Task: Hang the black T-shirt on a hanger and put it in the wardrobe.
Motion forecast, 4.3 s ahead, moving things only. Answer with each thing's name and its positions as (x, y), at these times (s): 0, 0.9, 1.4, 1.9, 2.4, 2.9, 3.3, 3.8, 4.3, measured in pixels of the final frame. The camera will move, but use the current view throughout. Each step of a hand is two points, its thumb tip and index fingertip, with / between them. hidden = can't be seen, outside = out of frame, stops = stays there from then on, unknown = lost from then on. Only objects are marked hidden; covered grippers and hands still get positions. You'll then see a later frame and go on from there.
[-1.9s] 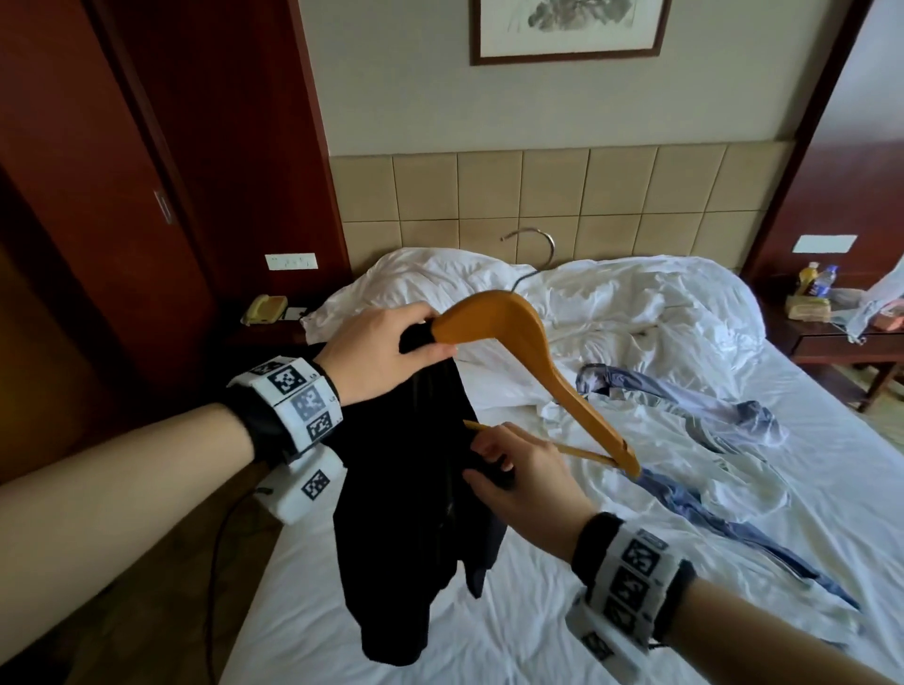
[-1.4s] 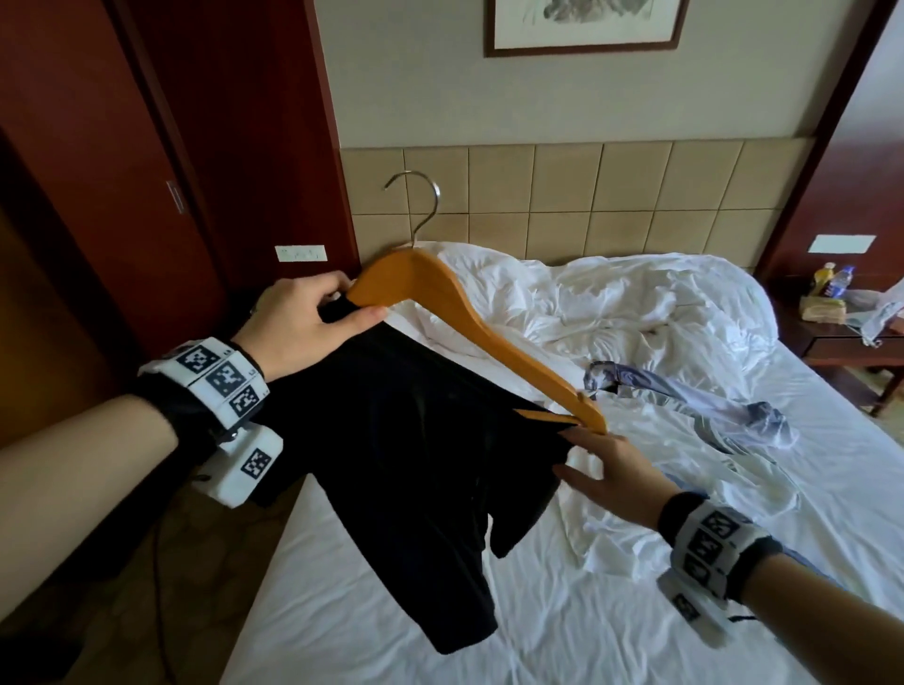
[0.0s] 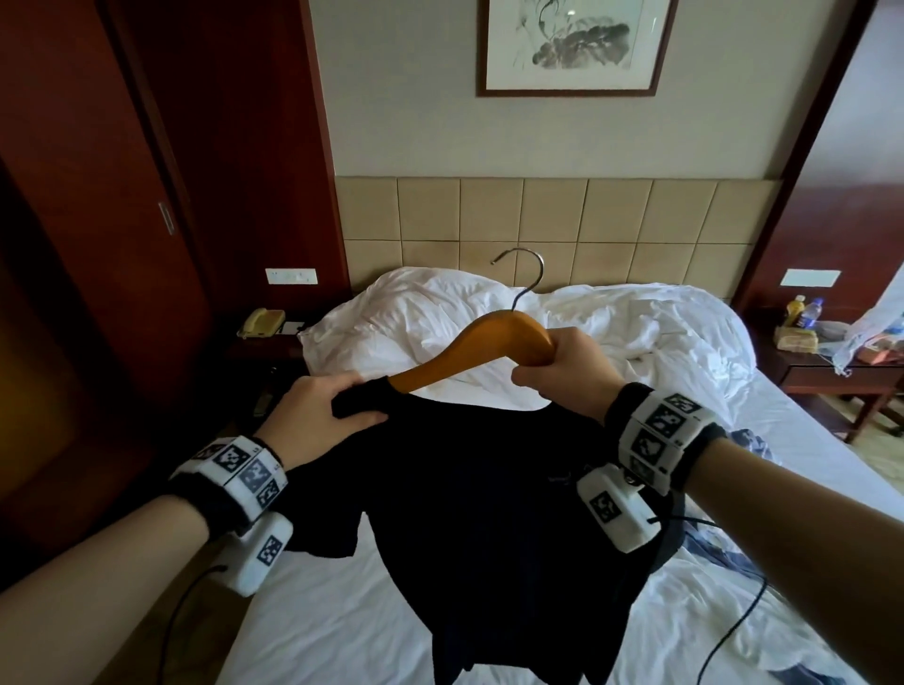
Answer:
black T-shirt: (494, 523) (521, 521) (527, 528) (500, 545) (489, 527) (454, 509) (442, 513) (472, 530) (475, 540)
wooden hanger: (506, 333) (569, 332) (576, 325) (503, 358) (430, 334) (384, 328) (404, 328) (438, 345) (472, 342)
left hand: (382, 416)/(375, 402) (308, 436)/(313, 429) (277, 463)/(282, 467) (496, 403)/(498, 339) (424, 358)/(425, 347) (388, 354)/(382, 336) (412, 356)/(408, 329) (435, 372)/(436, 353) (426, 420)/(418, 343)
right hand: (518, 376)/(538, 376) (507, 351)/(534, 370) (521, 328)/(552, 353) (472, 386)/(487, 392) (542, 472)/(550, 440) (618, 423)/(627, 447) (581, 460)/(570, 416) (496, 414)/(500, 378) (482, 376)/(490, 365)

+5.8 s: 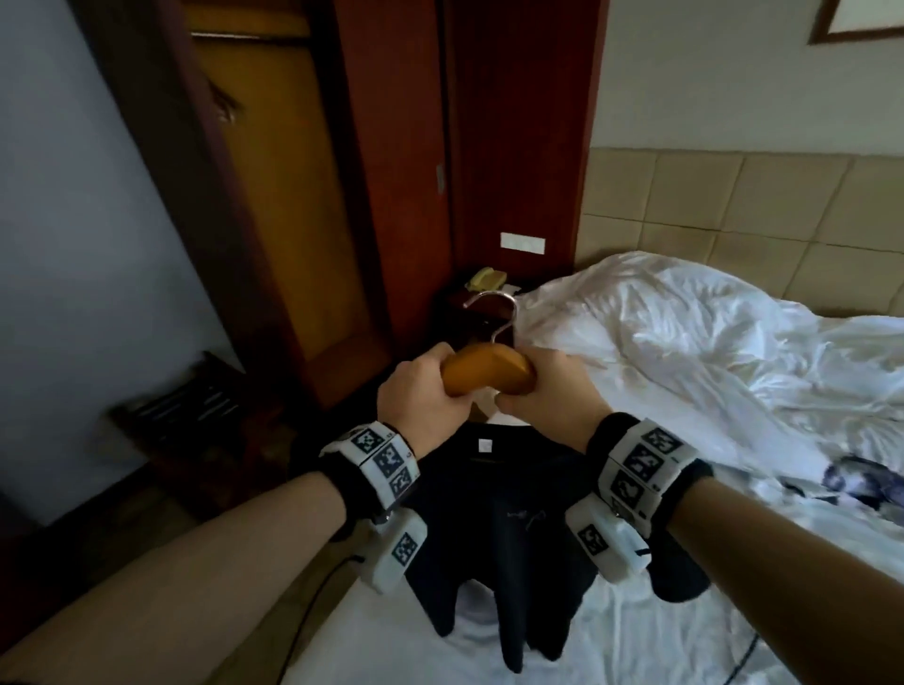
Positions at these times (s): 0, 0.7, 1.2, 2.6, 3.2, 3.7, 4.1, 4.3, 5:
black T-shirt: (501, 530) outside outside hidden hidden hidden hidden hidden hidden
wooden hanger: (489, 366) outside hidden hidden hidden hidden hidden hidden hidden
left hand: (470, 386)/(459, 379) outside unknown
right hand: (497, 402)/(502, 384) outside unknown

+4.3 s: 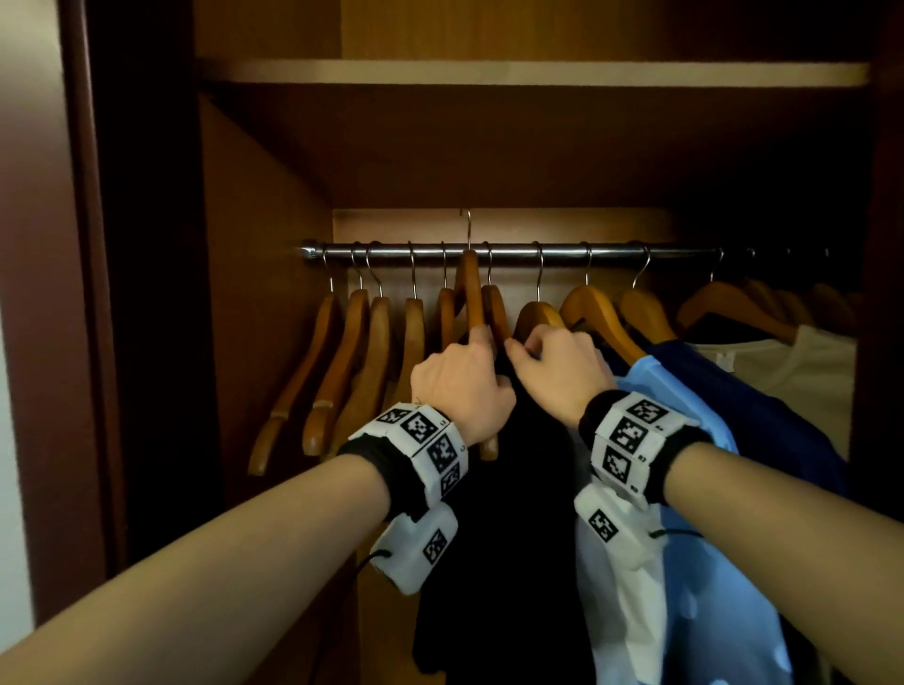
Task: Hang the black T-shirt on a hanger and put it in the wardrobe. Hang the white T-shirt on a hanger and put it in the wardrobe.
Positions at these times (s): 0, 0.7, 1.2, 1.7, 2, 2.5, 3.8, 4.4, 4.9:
wooden hanger: (469, 278) (500, 428) outside hidden hidden hidden hidden hidden hidden
left hand: (502, 366)/(487, 324) (481, 509)/(463, 433) outside unknown
right hand: (506, 336)/(521, 361) (503, 532)/(534, 544) unknown

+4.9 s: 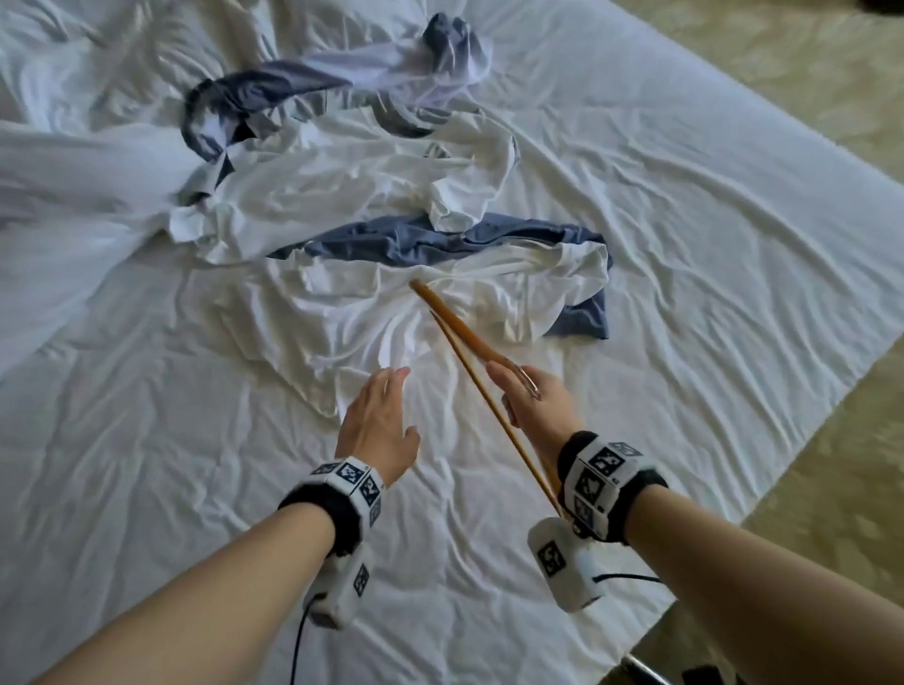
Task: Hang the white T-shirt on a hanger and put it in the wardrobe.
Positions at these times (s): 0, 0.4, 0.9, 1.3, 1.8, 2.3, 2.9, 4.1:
wooden hanger: (508, 373) (476, 360) (511, 351) (482, 396) (499, 430) (534, 449) (538, 466) hidden
white T-shirt: (381, 311) (381, 311) (386, 323) (400, 370) (394, 424) (399, 445) (405, 473) outside
left hand: (413, 422)/(402, 364) (394, 414)/(409, 372) (404, 393)/(405, 399) (429, 501)/(433, 510) (454, 513)/(443, 476) (436, 574)/(431, 568) (473, 460)/(491, 445) unknown
right hand: (487, 359)/(494, 390) (466, 353)/(469, 376) (511, 337)/(503, 362) (468, 384)/(464, 404) (485, 421)/(483, 440) (522, 436)/(518, 458) (525, 461)/(521, 482) unknown

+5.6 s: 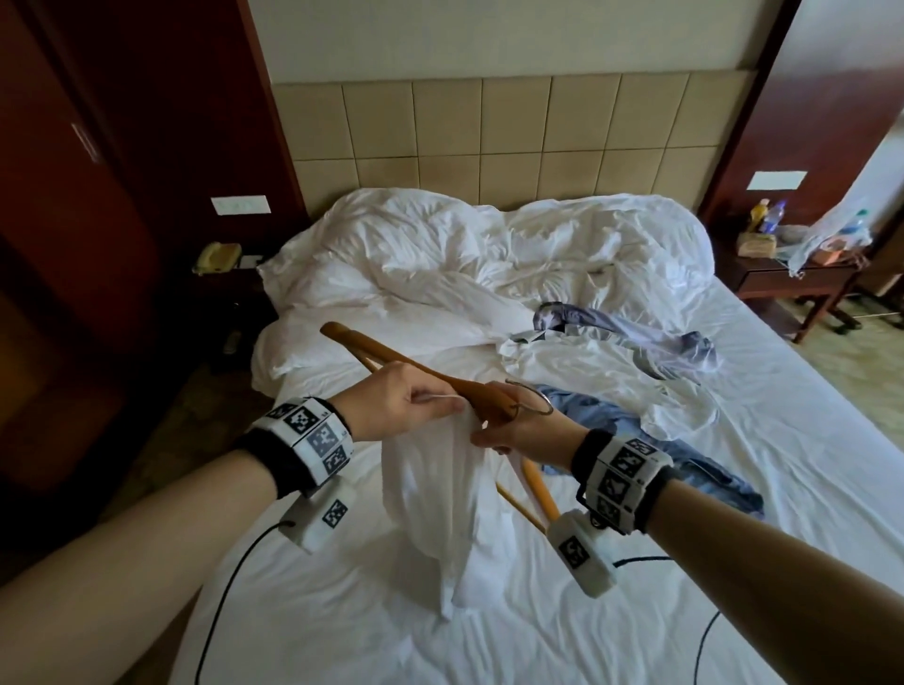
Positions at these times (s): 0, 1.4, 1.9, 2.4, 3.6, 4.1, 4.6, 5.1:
wooden hanger: (489, 401) (486, 403) (477, 418) (511, 431) (492, 425) (511, 445) (489, 383) (463, 295)
white T-shirt: (445, 494) (451, 501) (435, 493) (431, 500) (421, 485) (431, 493) (472, 493) (473, 455)
left hand: (460, 402)/(466, 406) (453, 417)/(432, 433) (444, 405)/(389, 421) (319, 446)/(307, 452) (349, 409)/(346, 417) (319, 404)/(327, 399) (409, 427)/(401, 432) (448, 323)/(425, 309)
right hand: (473, 438)/(458, 413) (456, 439)/(458, 413) (459, 450)/(464, 431) (509, 451)/(510, 441) (469, 440)/(463, 440) (500, 462)/(489, 459) (474, 407)/(474, 404) (450, 318)/(455, 315)

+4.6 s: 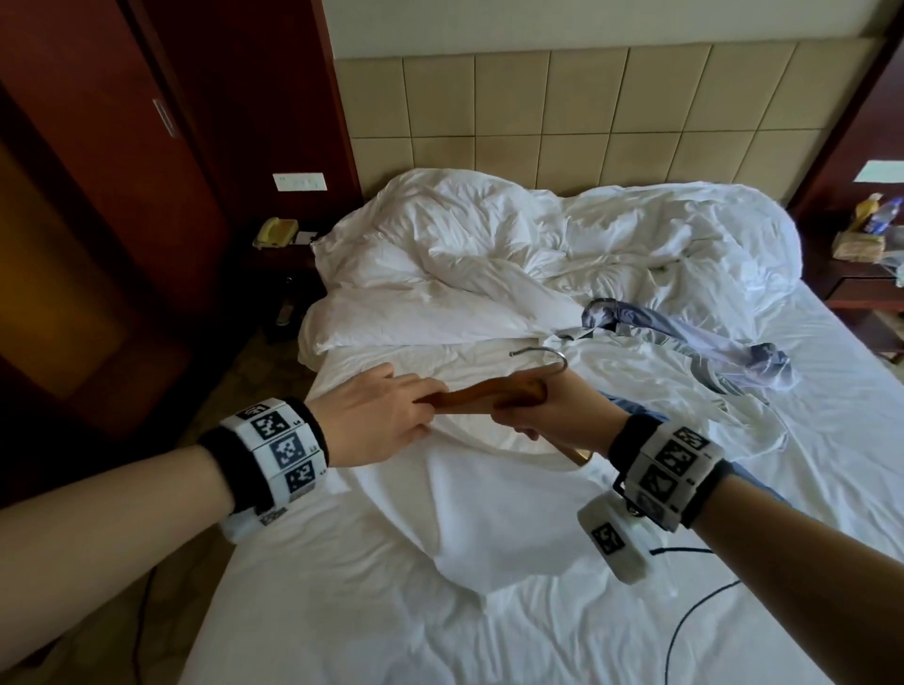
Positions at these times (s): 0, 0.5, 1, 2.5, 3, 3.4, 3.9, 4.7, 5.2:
wooden hanger: (517, 391) (494, 296) (397, 114) (421, 156) (439, 171) (459, 151) (446, 154) (449, 177) (340, 192)
white T-shirt: (487, 508) (488, 473) (456, 378) (440, 390) (422, 389) (440, 378) (431, 388) (440, 405) (405, 430)
left hand: (426, 431)/(419, 433) (474, 325)/(452, 308) (401, 149)/(352, 164) (419, 191)/(387, 177) (352, 253)/(340, 204) (265, 384)/(266, 360) (244, 417)/(232, 411) (227, 395)/(246, 341) (335, 225)/(304, 182)
right hand: (498, 416)/(498, 413) (477, 320)/(483, 317) (567, 244)/(594, 241) (421, 199)/(431, 111) (450, 206)/(445, 169) (463, 197)/(460, 157) (454, 197)/(453, 163) (460, 220)/(456, 185) (358, 231)/(351, 187)

